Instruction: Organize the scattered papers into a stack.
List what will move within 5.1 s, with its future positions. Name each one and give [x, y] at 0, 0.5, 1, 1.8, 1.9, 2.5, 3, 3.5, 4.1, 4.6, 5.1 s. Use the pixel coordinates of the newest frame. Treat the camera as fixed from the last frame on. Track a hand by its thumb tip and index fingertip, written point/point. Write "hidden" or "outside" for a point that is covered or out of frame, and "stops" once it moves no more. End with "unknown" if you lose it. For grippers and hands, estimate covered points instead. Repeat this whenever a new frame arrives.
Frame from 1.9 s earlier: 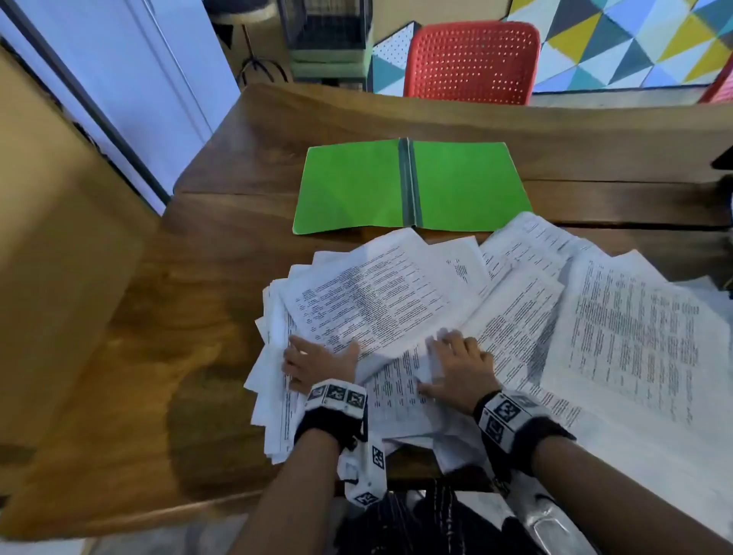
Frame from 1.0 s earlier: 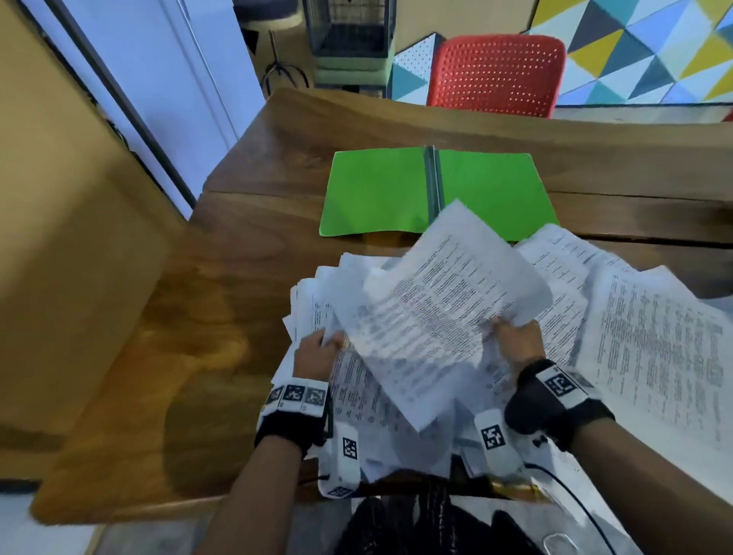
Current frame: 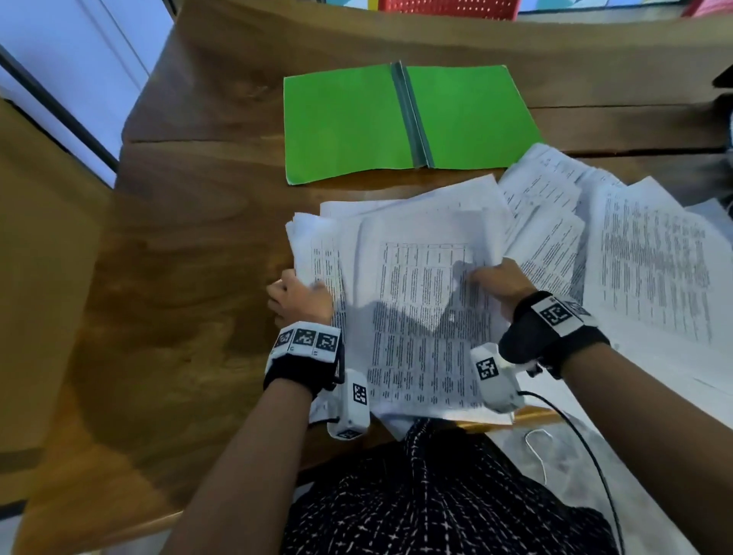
stack of printed papers: [415, 311] [377, 259] [417, 285] [433, 196] [430, 231] [497, 192] [465, 267] [475, 272] [454, 250] [454, 262] [433, 147]
left hand: [316, 279]/[296, 278] [302, 246]/[303, 256] [299, 255]/[294, 255] [324, 191]/[322, 204] [329, 224]/[333, 245] [377, 260]/[362, 247] [384, 286]/[363, 272] [362, 266]/[365, 260] [344, 230]/[365, 264] [369, 276]/[360, 273] [393, 197]/[370, 202]
right hand: [466, 279]/[472, 272] [437, 245]/[430, 241] [508, 278]/[524, 272] [544, 136]/[519, 157] [509, 188]/[496, 197] [610, 111]/[597, 136] [539, 271]/[535, 264] [566, 272]/[566, 263] [476, 320]/[463, 307] [530, 253]/[545, 252] [508, 208]/[512, 200]

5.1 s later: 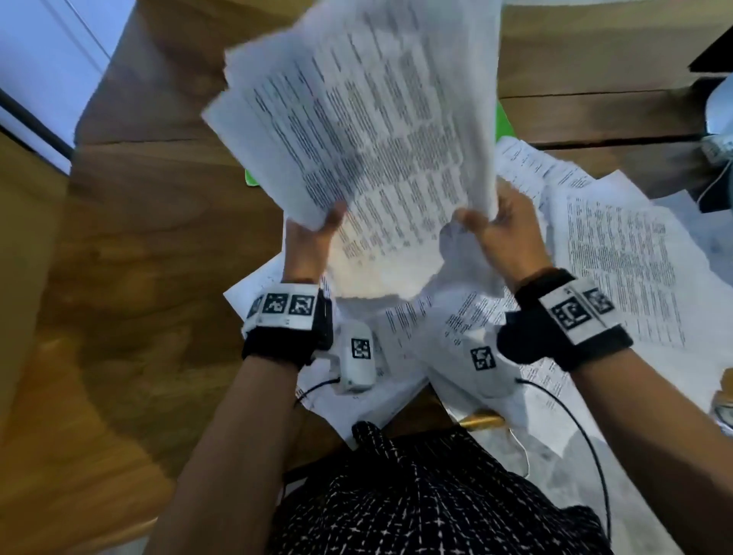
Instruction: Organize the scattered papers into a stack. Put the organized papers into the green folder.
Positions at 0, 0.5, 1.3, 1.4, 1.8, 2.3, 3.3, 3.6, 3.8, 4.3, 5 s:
stack of printed papers: [378, 149] [412, 189] [386, 281] [375, 282] [320, 284] [271, 286] [38, 169] outside [70, 213] [159, 279] [176, 291]
left hand: [341, 202]/[323, 205] [356, 192]/[329, 172] [315, 295]/[289, 299] [291, 282]/[277, 285] [77, 91]/[60, 95] [235, 268]/[239, 287] [112, 182]/[134, 183] [19, 190]/[77, 176] [126, 215]/[153, 210] [118, 266]/[128, 264] [297, 257]/[302, 252]
right hand: [457, 212]/[457, 204] [442, 206]/[461, 174] [432, 270]/[440, 274] [423, 269]/[435, 276] [413, 270]/[419, 247] [349, 266]/[360, 269] [257, 167]/[256, 162] [205, 188]/[263, 161] [228, 228]/[246, 209] [273, 283]/[281, 252] [422, 279]/[470, 260]

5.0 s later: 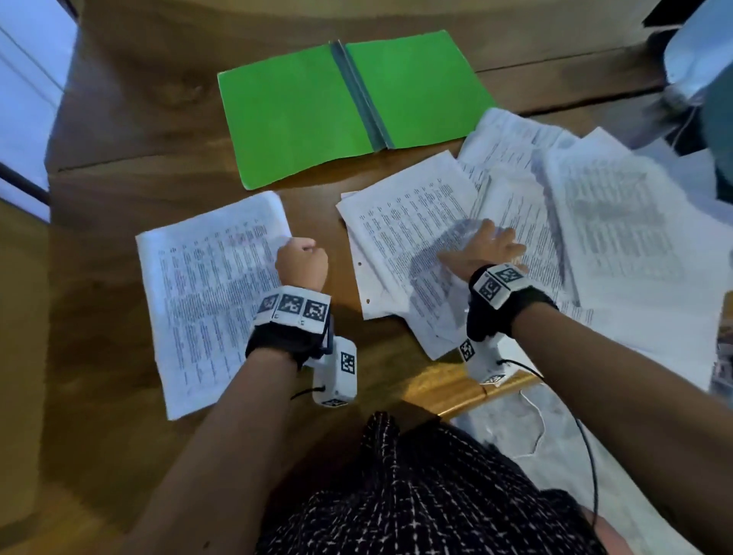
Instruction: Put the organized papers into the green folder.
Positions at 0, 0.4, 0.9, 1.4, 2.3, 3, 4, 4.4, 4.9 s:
bundle of printed sheets: [418, 240] [445, 238] [441, 240] [463, 262] [448, 229] [526, 198] [464, 111] [480, 116] [363, 94]
left hand: [319, 251]/[320, 246] [401, 238]/[388, 239] [390, 232]/[377, 235] [421, 241]/[399, 245] [380, 233]/[365, 249] [286, 68]/[259, 97] [378, 148]/[363, 144] [395, 107]/[354, 102] [272, 99]/[259, 93]
right hand: [442, 255]/[485, 230] [496, 245]/[531, 230] [491, 238]/[516, 213] [461, 212]/[474, 190] [452, 213]/[453, 226] [554, 201]/[553, 198] [516, 134]/[512, 117] [522, 91]/[532, 69] [432, 132]/[427, 126]

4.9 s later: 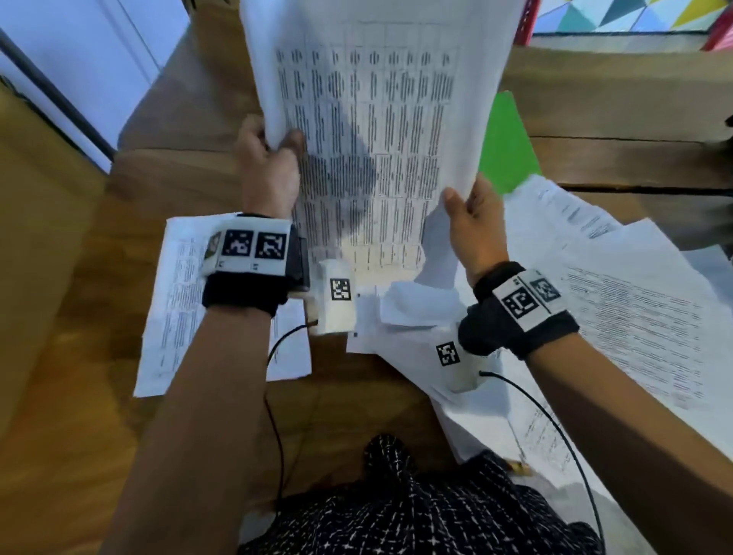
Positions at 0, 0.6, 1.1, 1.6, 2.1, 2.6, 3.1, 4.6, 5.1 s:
bundle of printed sheets: [372, 143] [220, 295] [223, 301] stops
bundle of printed sheets: hidden [458, 263] [458, 263] [468, 263] [547, 145] [506, 280] [463, 239] [492, 275] [496, 261]
left hand: [293, 130]/[283, 122] [149, 271]/[151, 266] [202, 253]/[174, 242] [402, 283]/[393, 292] [441, 294]/[383, 283] [338, 196]/[313, 192] [444, 277]/[409, 275] [397, 287]/[333, 282] [392, 177]/[371, 161]
right hand: [443, 190]/[442, 183] [294, 323]/[298, 299] [348, 264]/[357, 243] [447, 341]/[445, 275] [631, 153]/[620, 157] [548, 290]/[551, 301] [518, 283]/[508, 287] [561, 282]/[564, 275] [556, 296]/[553, 285]

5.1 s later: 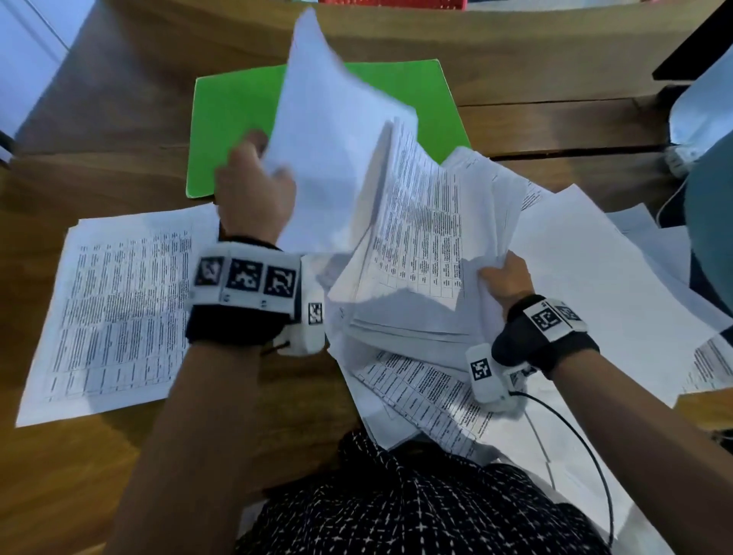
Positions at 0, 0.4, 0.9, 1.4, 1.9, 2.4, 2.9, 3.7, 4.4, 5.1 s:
bundle of printed sheets: [421, 240] [419, 247] [483, 242] [498, 246] [375, 225] [370, 196] [358, 174] [353, 139] [254, 131] [161, 308]
left hand: [275, 162]/[255, 146] [336, 220]/[364, 202] [389, 312]/[339, 257] [329, 274]/[322, 270] [285, 235]/[278, 238] [321, 229]/[306, 245] [262, 99]/[245, 98] [264, 116]/[253, 108] [155, 122]/[145, 119] [63, 280]/[47, 295]
right hand: [484, 271]/[484, 259] [504, 218]/[477, 243] [531, 263]/[540, 266] [543, 275]/[542, 277] [451, 260]/[457, 258] [435, 228]/[429, 204] [443, 121]/[485, 89] [450, 165]/[453, 98] [336, 175]/[336, 157] [205, 329]/[218, 298]

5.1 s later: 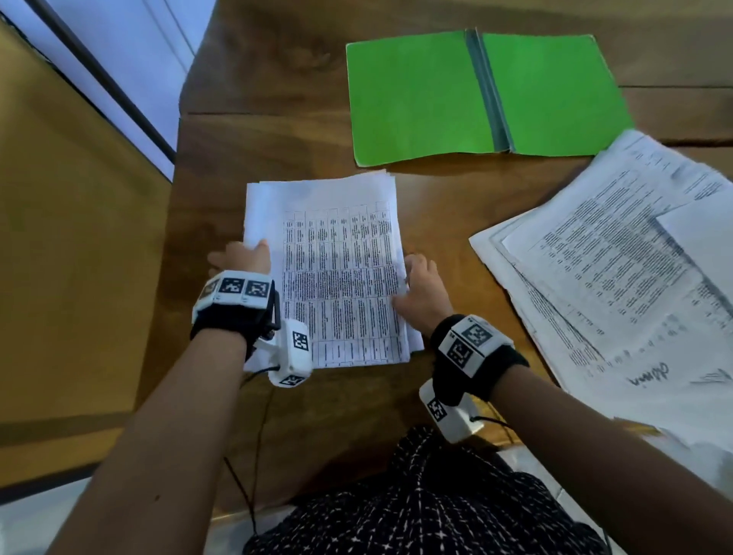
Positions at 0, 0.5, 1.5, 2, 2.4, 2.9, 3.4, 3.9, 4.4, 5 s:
bundle of printed sheets: [330, 272] [305, 274] [305, 274] [305, 274] [305, 274] [305, 274] [305, 274] [305, 274] [329, 272] hidden
bundle of printed sheets: [596, 246] [596, 246] [575, 219] [584, 263] [587, 276] [627, 110] [659, 144] [552, 138] [441, 218] [418, 257]
left hand: [261, 238]/[235, 252] [394, 179]/[363, 176] [537, 245]/[513, 231] [596, 268]/[579, 257] [501, 257]/[476, 265] [600, 164]/[577, 170] [685, 147]/[663, 109] [529, 110]/[497, 118] [318, 245]/[253, 221] [367, 263]/[339, 251]
right hand: [398, 295]/[402, 266] [545, 226]/[550, 205] outside [673, 247]/[684, 233] [681, 245]/[677, 248] outside outside [667, 174]/[658, 154] [521, 233]/[511, 223] [479, 266]/[504, 233]

